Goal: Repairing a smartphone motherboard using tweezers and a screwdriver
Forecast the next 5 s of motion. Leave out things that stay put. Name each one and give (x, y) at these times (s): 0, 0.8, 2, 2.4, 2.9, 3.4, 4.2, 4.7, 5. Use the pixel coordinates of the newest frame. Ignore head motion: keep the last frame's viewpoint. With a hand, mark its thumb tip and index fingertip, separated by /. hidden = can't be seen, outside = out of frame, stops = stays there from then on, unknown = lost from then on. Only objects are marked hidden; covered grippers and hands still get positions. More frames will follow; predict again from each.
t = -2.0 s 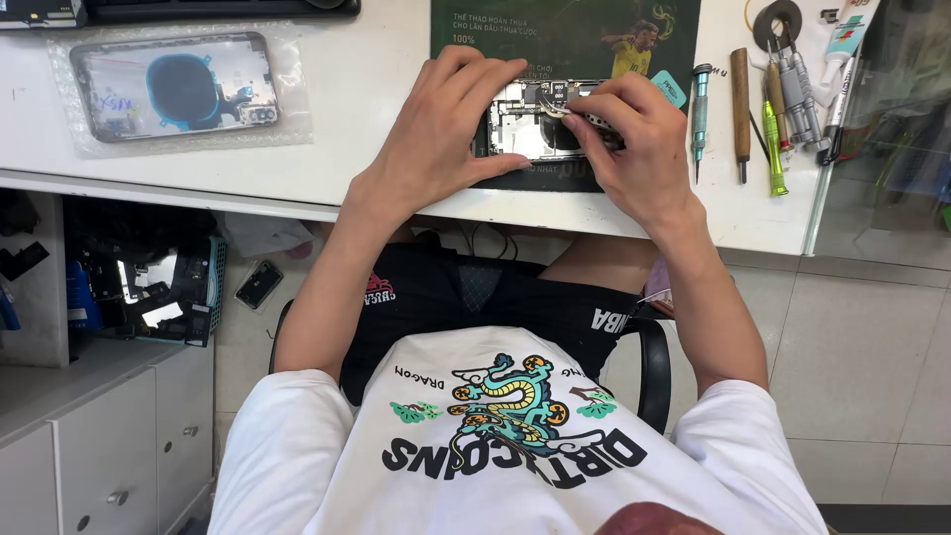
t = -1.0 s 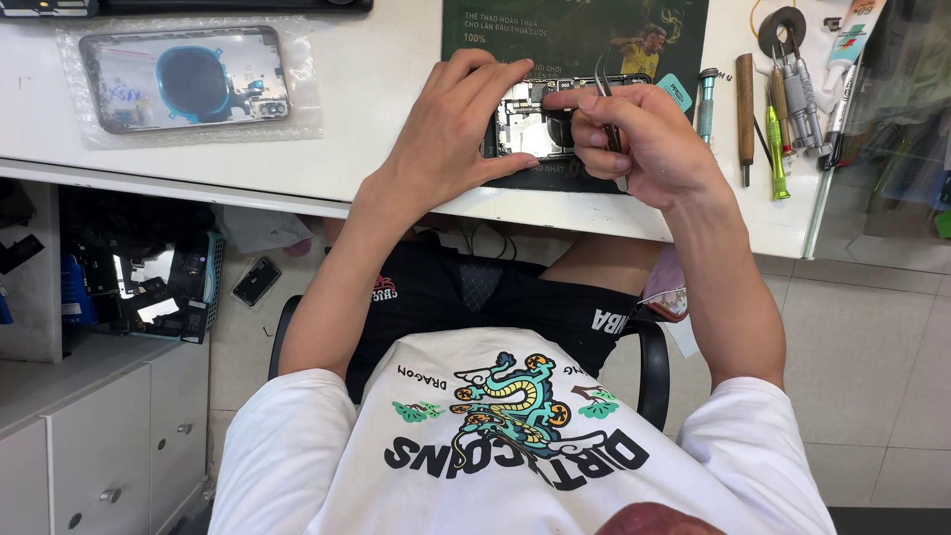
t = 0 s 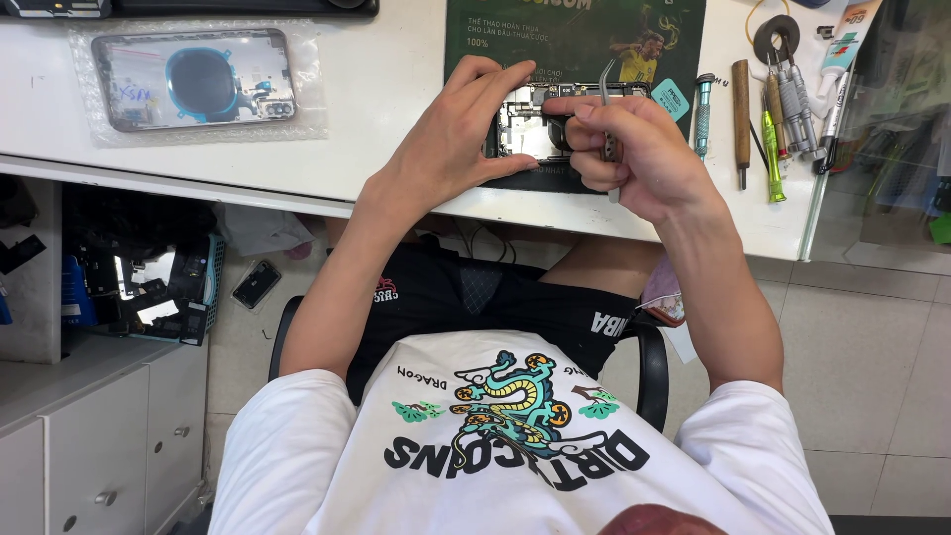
curved metal tweezers: (608, 113) (653, 108) (701, 96) (769, 95) (740, 102) (714, 109) (716, 112) (712, 131) (712, 131)
left hand: (533, 166)/(528, 66) (544, 132)/(544, 73) (532, 170)/(545, 67) (529, 166)/(545, 63) (530, 166)/(539, 67) (531, 164)/(540, 60) (531, 162)/(552, 55) (531, 164)/(546, 55) (529, 165)/(543, 49)
right hand: (578, 114)/(546, 109) (630, 98)/(625, 94) (693, 94)/(696, 90) (756, 80)/(772, 68) (850, 84)/(853, 86) (708, 95)/(717, 98) (714, 99)/(718, 99) (595, 133)/(598, 106) (561, 127)/(556, 101)

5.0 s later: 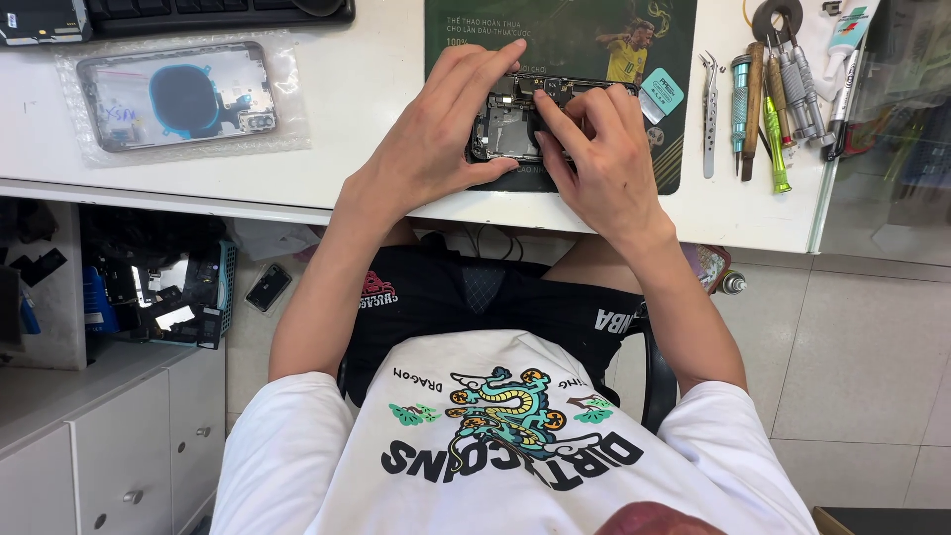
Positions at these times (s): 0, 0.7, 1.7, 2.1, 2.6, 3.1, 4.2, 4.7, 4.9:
silver precision screwdriver: (811, 94) (811, 94) (811, 94) (811, 94) (816, 89) (816, 83) (831, 76) (566, 45) (550, 49)
left hand: (515, 164)/(518, 45) (515, 166)/(514, 40) (522, 167)/(519, 54) (522, 164)/(518, 52) (524, 164)/(518, 50) (523, 162)/(517, 51) (518, 168)/(496, 42) stops
right hand: (545, 124)/(537, 97) (561, 121)/(548, 109) (833, 120)/(830, 100) (802, 107)/(813, 104) (823, 105)/(823, 92) (821, 111)/(829, 83) (935, 36)/(910, 21) (533, 59)/outside (527, 63)/outside

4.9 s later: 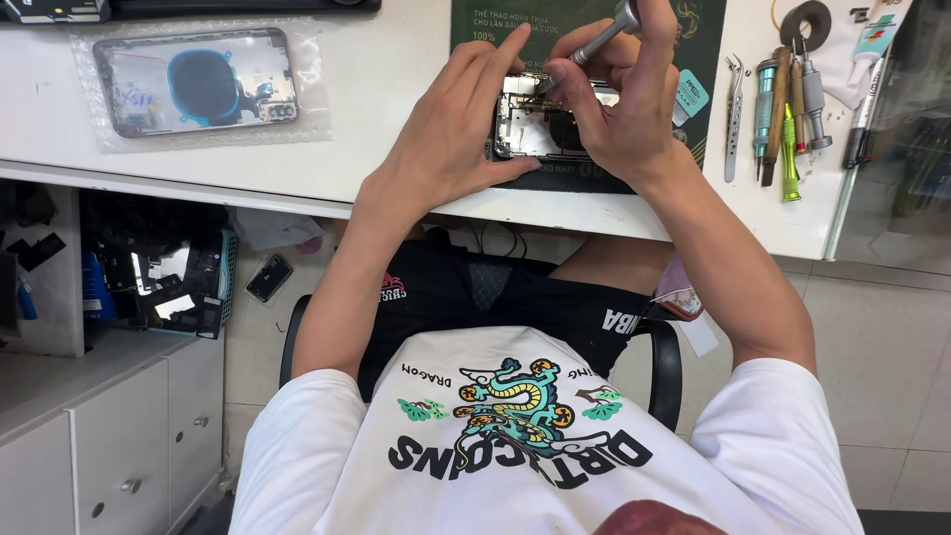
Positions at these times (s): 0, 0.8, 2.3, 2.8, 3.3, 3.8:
silver precision screwdriver: (593, 46) (565, 69) (552, 63) (551, 67) (611, 52) (666, 57)
left hand: (541, 168)/(523, 30) (541, 164)/(519, 31) (538, 167)/(511, 23) (540, 170)/(512, 22) (536, 135)/(518, 67) (534, 100)/(525, 103)
right hand: (556, 59)/outside (521, 66)/(566, 61) (530, 93)/(518, 28) (537, 95)/(538, 37) (575, 73)/(623, 21) (629, 70)/(700, 5)

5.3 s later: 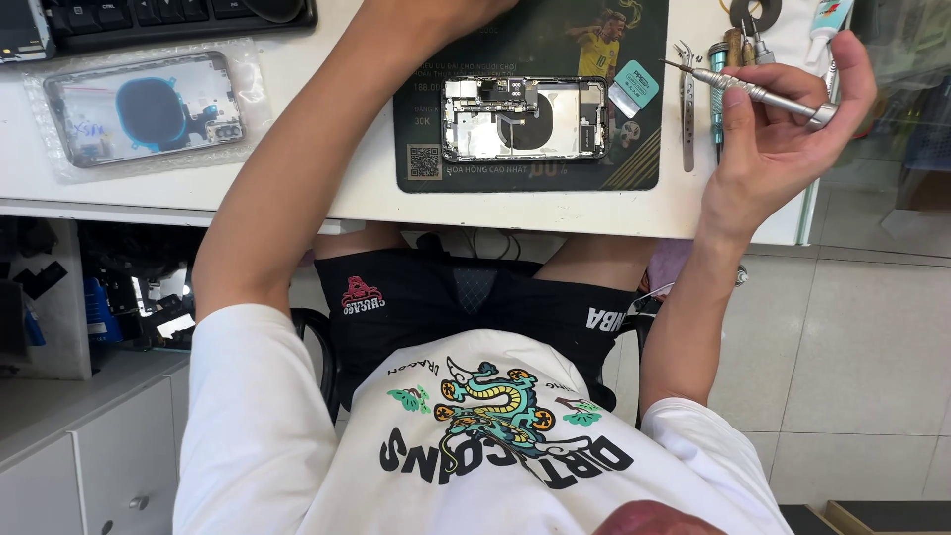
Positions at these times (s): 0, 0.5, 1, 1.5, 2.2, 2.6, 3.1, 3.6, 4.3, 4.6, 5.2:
silver precision screwdriver: (755, 92) (759, 91) (789, 70) (764, 52) (787, 79) stops
right hand: (735, 78)/(842, 44) (736, 81)/(843, 48) (797, 85)/(805, 71) (774, 101)/(749, 63) (614, 89)/(604, 81) (617, 99)/(615, 86) (523, 116)/(533, 103) (540, 108)/(547, 114) (536, 108)/(539, 115) (552, 96)/(552, 95) (591, 105)/(585, 99)

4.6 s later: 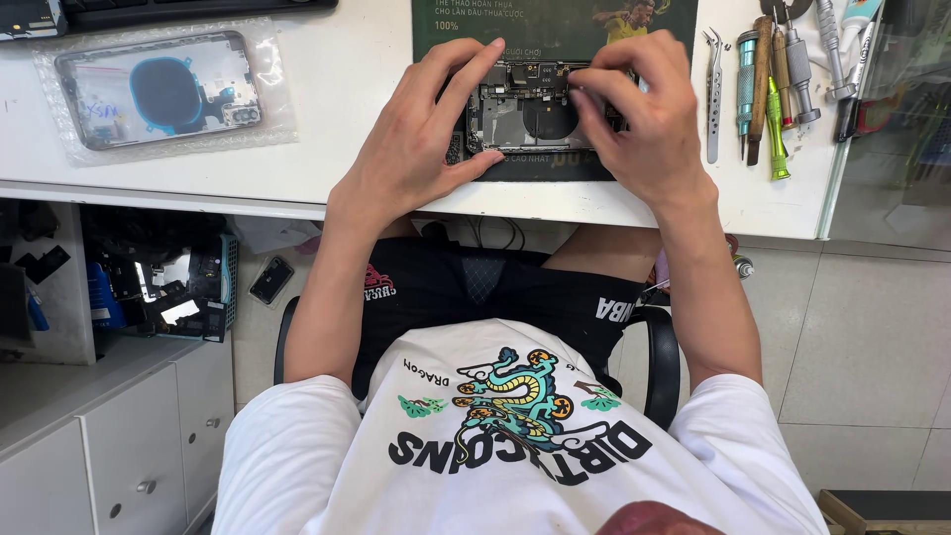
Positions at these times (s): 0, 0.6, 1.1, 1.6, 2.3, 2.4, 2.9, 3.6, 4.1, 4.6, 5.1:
open smartphone chassis: (550, 107) (550, 120) (507, 97) (480, 91) (466, 100) (469, 102) (476, 105) (489, 111) (483, 117) (500, 105) (528, 87)
white desk drawer: hidden hidden hidden hidden (562, 255) (564, 265) (564, 265) (564, 265) (563, 285) (567, 297) (567, 297)
blue-handled scissors: hidden hidden hidden hidden (649, 240) (649, 240) (629, 248) (650, 253) (631, 269) (614, 277) (639, 289)
white paper sheet: hidden hidden hidden hidden hidden hidden hidden hidden hidden (556, 238) (574, 291)
left hand: (502, 151)/(496, 45) (475, 120)/(503, 93) (520, 142)/(492, 77) (472, 96)/(474, 52) (459, 101)/(466, 66) (461, 105)/(468, 72) (465, 102)/(473, 70) (478, 110)/(487, 75) (475, 116)/(486, 82) (491, 102)/(501, 73) (522, 51)/(493, 71)
right hand: (581, 78)/(582, 77) (621, 88)/(615, 82) (593, 139)/(589, 109) (542, 257)/(545, 230) (547, 308)/(530, 299) (550, 331)/(530, 318) (617, 263)/(618, 258) (689, 272)/(690, 250) (635, 261)/(661, 233) (653, 257)/(631, 228) (646, 320)/(645, 278)

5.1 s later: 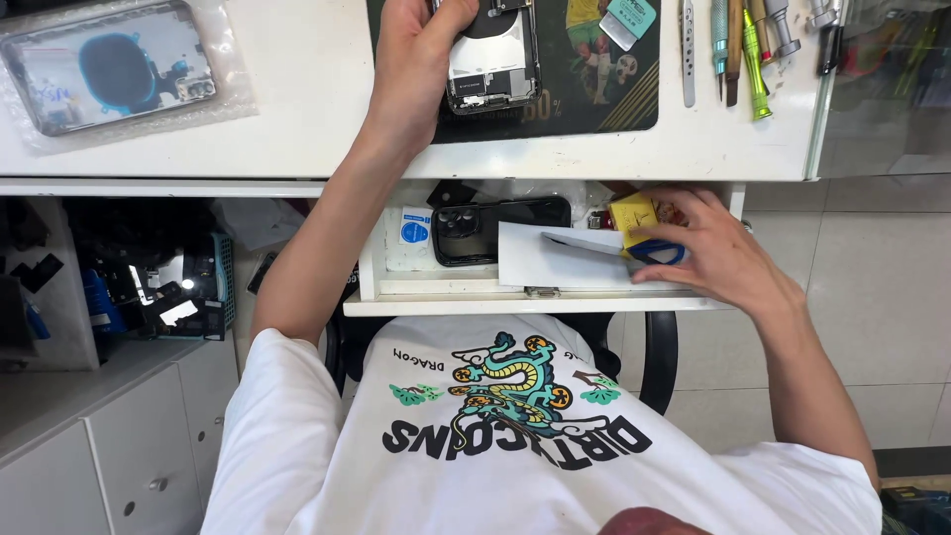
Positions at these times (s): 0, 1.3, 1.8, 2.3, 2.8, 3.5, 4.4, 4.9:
white desk drawer: (550, 259) (550, 259) (550, 259) (550, 259) (550, 259) (550, 259) (550, 259) (538, 243)
white paper sheet: (562, 257) (539, 252) stops
small yellow packet: (637, 221) (637, 255) (637, 255) (637, 255) (637, 255) (628, 242) (629, 223) (630, 209)
left hand: outside/(448, 20) (466, 2)/(425, 33) (470, 11)/outside (472, 16)/outside (471, 16)/(475, 13) (471, 14)/(470, 20) (465, 19)/(469, 10) (480, 15)/outside
right hand: (635, 279)/(632, 238) (647, 214)/(624, 205) (630, 215)/(626, 219) (641, 217)/(621, 215) (647, 219)/(616, 209) (627, 211)/(621, 200) (629, 213)/(616, 209) (564, 271)/(566, 267)

